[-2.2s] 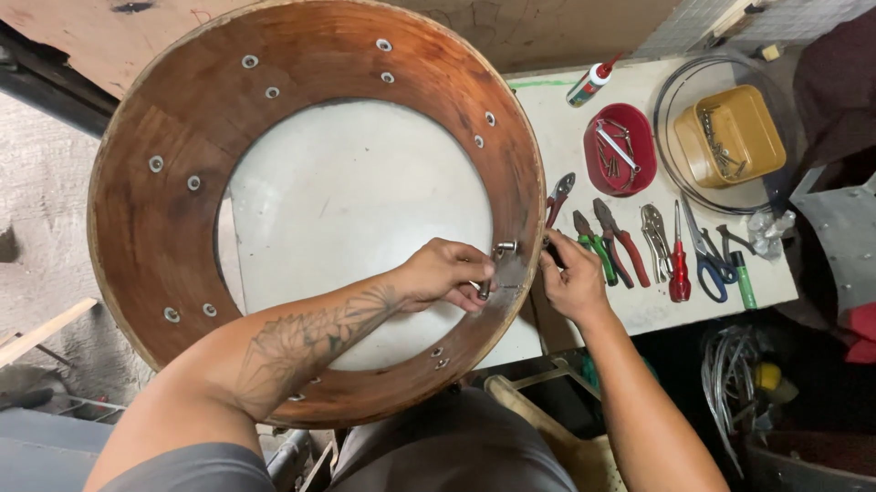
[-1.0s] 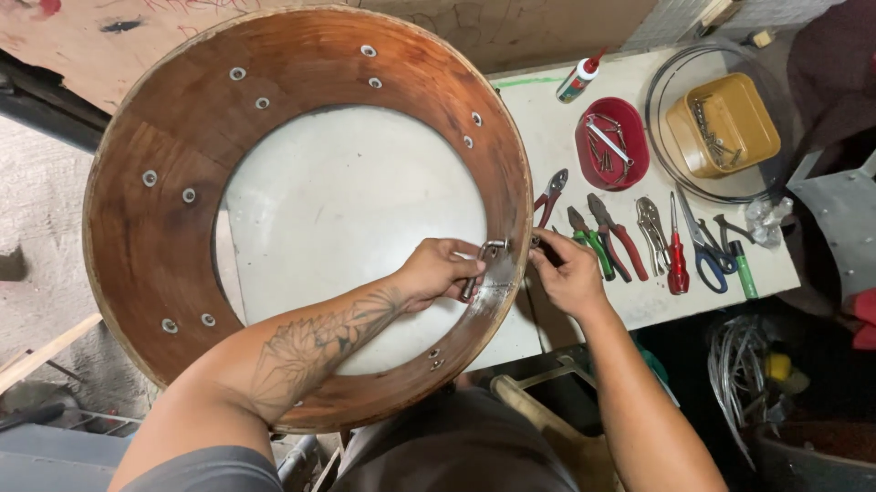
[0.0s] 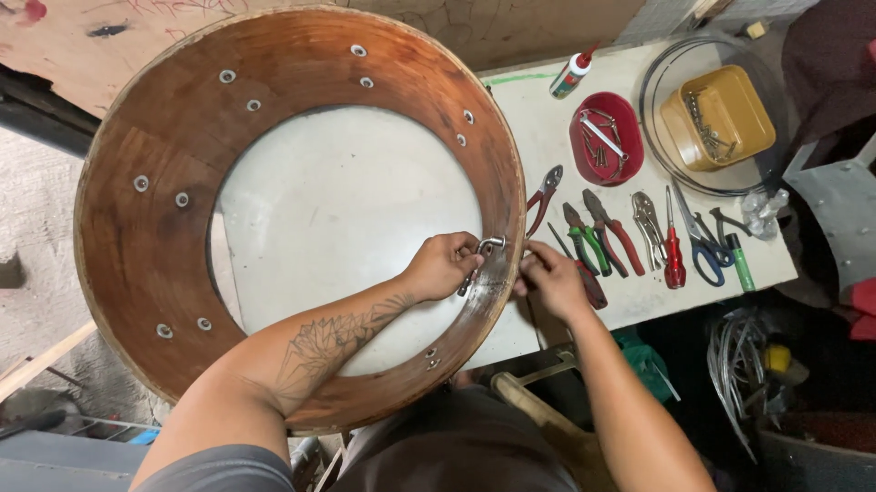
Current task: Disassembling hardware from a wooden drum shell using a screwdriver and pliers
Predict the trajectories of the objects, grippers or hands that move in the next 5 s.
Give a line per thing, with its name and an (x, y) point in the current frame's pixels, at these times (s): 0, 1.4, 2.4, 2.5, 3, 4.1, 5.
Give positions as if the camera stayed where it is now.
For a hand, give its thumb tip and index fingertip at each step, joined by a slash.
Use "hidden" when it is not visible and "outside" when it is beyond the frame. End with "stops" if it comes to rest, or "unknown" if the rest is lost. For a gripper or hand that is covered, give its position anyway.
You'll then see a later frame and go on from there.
L-shaped metal socket wrench: (475, 262) (470, 262) (467, 284) (467, 286) (464, 288) (467, 289) (479, 267)
left hand: (477, 260)/(480, 252) (475, 258)/(475, 257) (487, 243)/(483, 263) (488, 243)/(482, 263) (490, 244)/(483, 262) (493, 243)/(483, 261) (491, 255)/(487, 257)
right hand: (525, 263)/(518, 247) (530, 281)/(533, 261) (525, 248)/(514, 251) (519, 277)/(512, 264) (527, 254)/(526, 239) (533, 264)/(523, 229) (515, 284)/(519, 243)

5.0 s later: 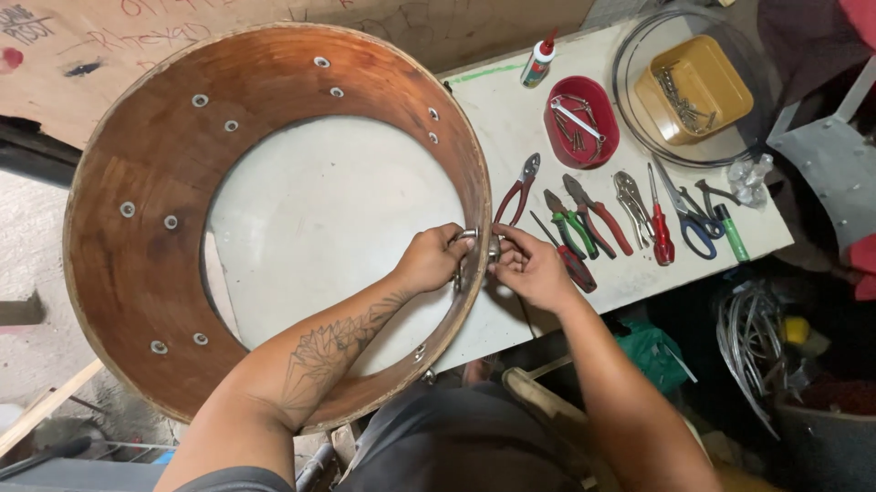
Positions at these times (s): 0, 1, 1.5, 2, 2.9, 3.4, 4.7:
L-shaped metal socket wrench: (457, 257) (455, 226) stops
chrome drum lug: (494, 249) (498, 222) (493, 247) (501, 233) (494, 253) (497, 237) (494, 248)
left hand: (467, 244)/(465, 247) (471, 231)/(470, 232) stops
right hand: (495, 271)/(496, 230) (506, 219)/(502, 203) (502, 246)/(491, 275) (510, 251)/(495, 220) (502, 287)/(492, 270) (491, 246)/(493, 225) (495, 242)/(494, 234)

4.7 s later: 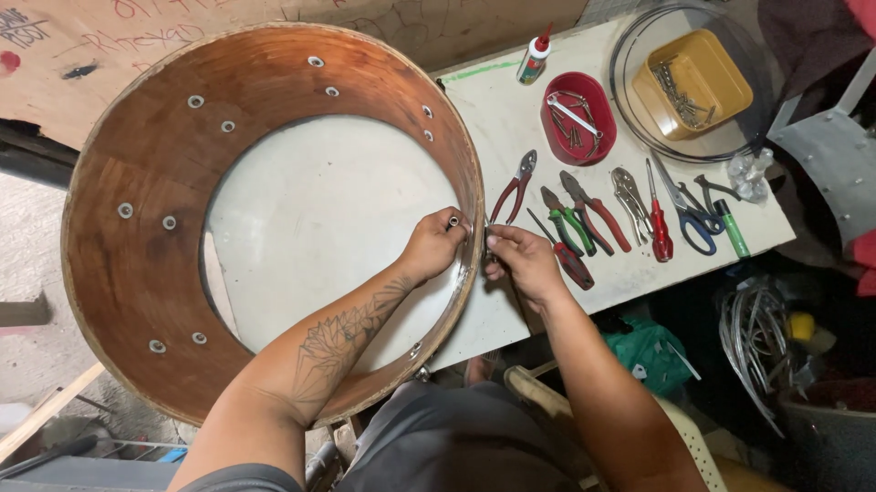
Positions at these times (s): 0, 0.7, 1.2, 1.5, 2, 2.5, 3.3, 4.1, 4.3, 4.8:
L-shaped metal socket wrench: (452, 224) (444, 276) (445, 276) (442, 278) (421, 257) (436, 261) (588, 204) (553, 247) (547, 255) (562, 240)
chrome drum lug: (489, 246) (488, 223) (486, 241) (485, 240) (544, 283) (551, 288) (621, 308) (646, 274) (641, 268) (639, 279)
round metal washer: hidden hidden hidden hidden hidden (469, 231) (621, 156) hidden hidden hidden
left hand: (466, 228)/(469, 229) (468, 225)/(468, 237) (467, 220)/(468, 237) (467, 223)/(467, 237) (440, 220)/(442, 231) (460, 229)/(464, 240) (613, 158)/(618, 167) (564, 214)/(570, 221) (564, 228)/(570, 236) (592, 239)/(593, 235)
right hand: (490, 240)/(489, 232) (487, 219)/(499, 196) (488, 271)/(482, 258) (477, 253)/(485, 237) (557, 297)/(563, 248) (566, 300)/(570, 255) (631, 319)/(641, 286) (653, 282)/(659, 252) (648, 277)/(656, 246) (648, 283)/(650, 253)

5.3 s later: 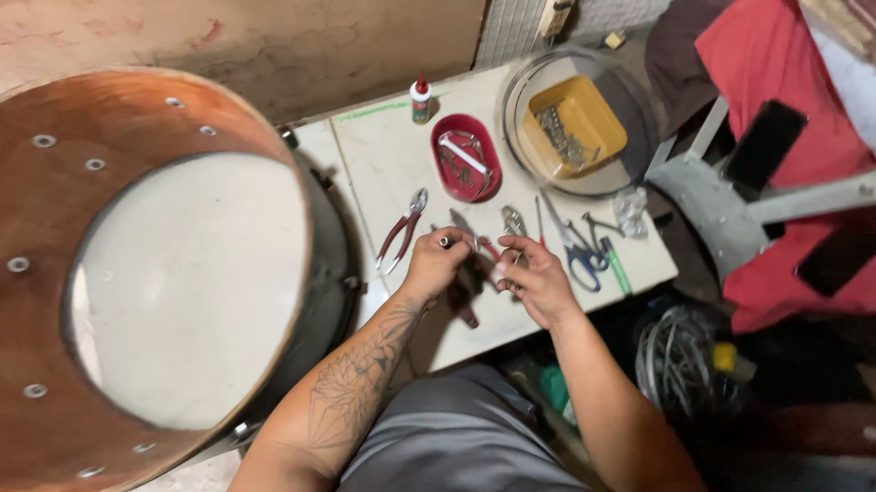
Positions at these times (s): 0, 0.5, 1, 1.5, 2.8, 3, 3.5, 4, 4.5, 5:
L-shaped metal socket wrench: (445, 245) (513, 214) (529, 211) (534, 208) (532, 212) (516, 210) (507, 196) (503, 198) (498, 210) (491, 216)
chrome drum lug: (509, 267) (552, 208) (567, 210) (573, 206) (591, 216) (626, 156) hidden hidden hidden hidden
round metal washer: hidden (533, 213) hidden hidden (558, 211) hidden hidden hidden hidden hidden
left hand: (472, 243)/(473, 238) (535, 212)/(537, 204) (547, 209)/(551, 204) (562, 205)/(559, 205) (561, 208)/(560, 213) (540, 208)/(539, 212) (529, 192)/(528, 196) (526, 195)/(526, 198) (521, 207)/(520, 209) (513, 212)/(512, 215)
right hand: (499, 270)/(502, 242) (541, 222)/(543, 198) (554, 221)/(555, 204) (559, 216)/(560, 201) (581, 224)/(581, 209) (604, 164)/(604, 151) (572, 156)/(564, 153) (566, 159)/(563, 158) (586, 118)/(579, 114) (571, 162)/(571, 160)

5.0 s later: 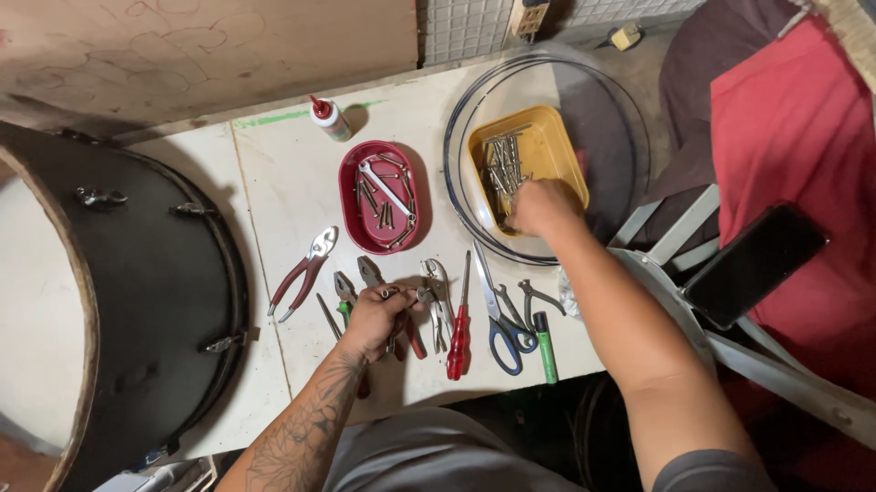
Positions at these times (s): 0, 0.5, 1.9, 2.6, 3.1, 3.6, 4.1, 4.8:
L-shaped metal socket wrench: (387, 295) (365, 304) (297, 385) (303, 385) (297, 391) (297, 391) (291, 379) (249, 414)
chrome drum lug: hidden hidden (358, 393) hidden hidden hidden hidden (312, 400)
left hand: (413, 295)/(416, 294) (395, 305)/(396, 295) (296, 392)/(303, 376) (300, 395)/(301, 380) (297, 399)/(300, 387) (298, 398)/(304, 381) (294, 388)/(296, 378) (265, 414)/(267, 403)
right hand: (514, 224)/(518, 219) (509, 206)/(516, 196) (340, 404)/(347, 391) (337, 402)/(339, 385) (338, 401)/(343, 385) (341, 401)/(347, 384) (333, 402)/(336, 387) (282, 408)/(295, 373)

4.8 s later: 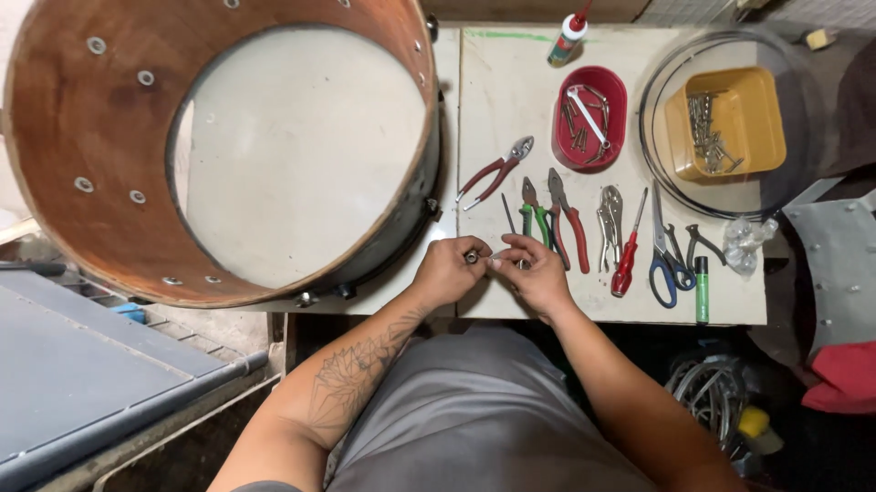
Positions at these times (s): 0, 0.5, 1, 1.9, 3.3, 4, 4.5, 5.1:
L-shaped metal socket wrench: (471, 257) (434, 285) (400, 303) (417, 259) (277, 234) (331, 189) (400, 167) (374, 180)
chrome drum lug: (520, 262) (505, 308) (461, 335) (482, 271) (358, 254) (405, 239) (463, 263) (448, 237)
round metal washer: (490, 261) (462, 295) (438, 328) (464, 253) (319, 236) (370, 179) (421, 179) (405, 184)
left hand: (489, 258)/(488, 251) (457, 303)/(461, 288) (434, 331)/(442, 314) (460, 251)/(459, 242) (314, 236)/(319, 226) (370, 171)/(371, 180) (416, 175)/(415, 186) (400, 186)/(410, 182)
right hand: (493, 263)/(505, 238) (501, 326)/(510, 275) (466, 364)/(472, 315) (490, 294)/(490, 252) (359, 270)/(372, 235) (396, 256)/(422, 227) (463, 276)/(482, 261) (447, 246)/(463, 232)

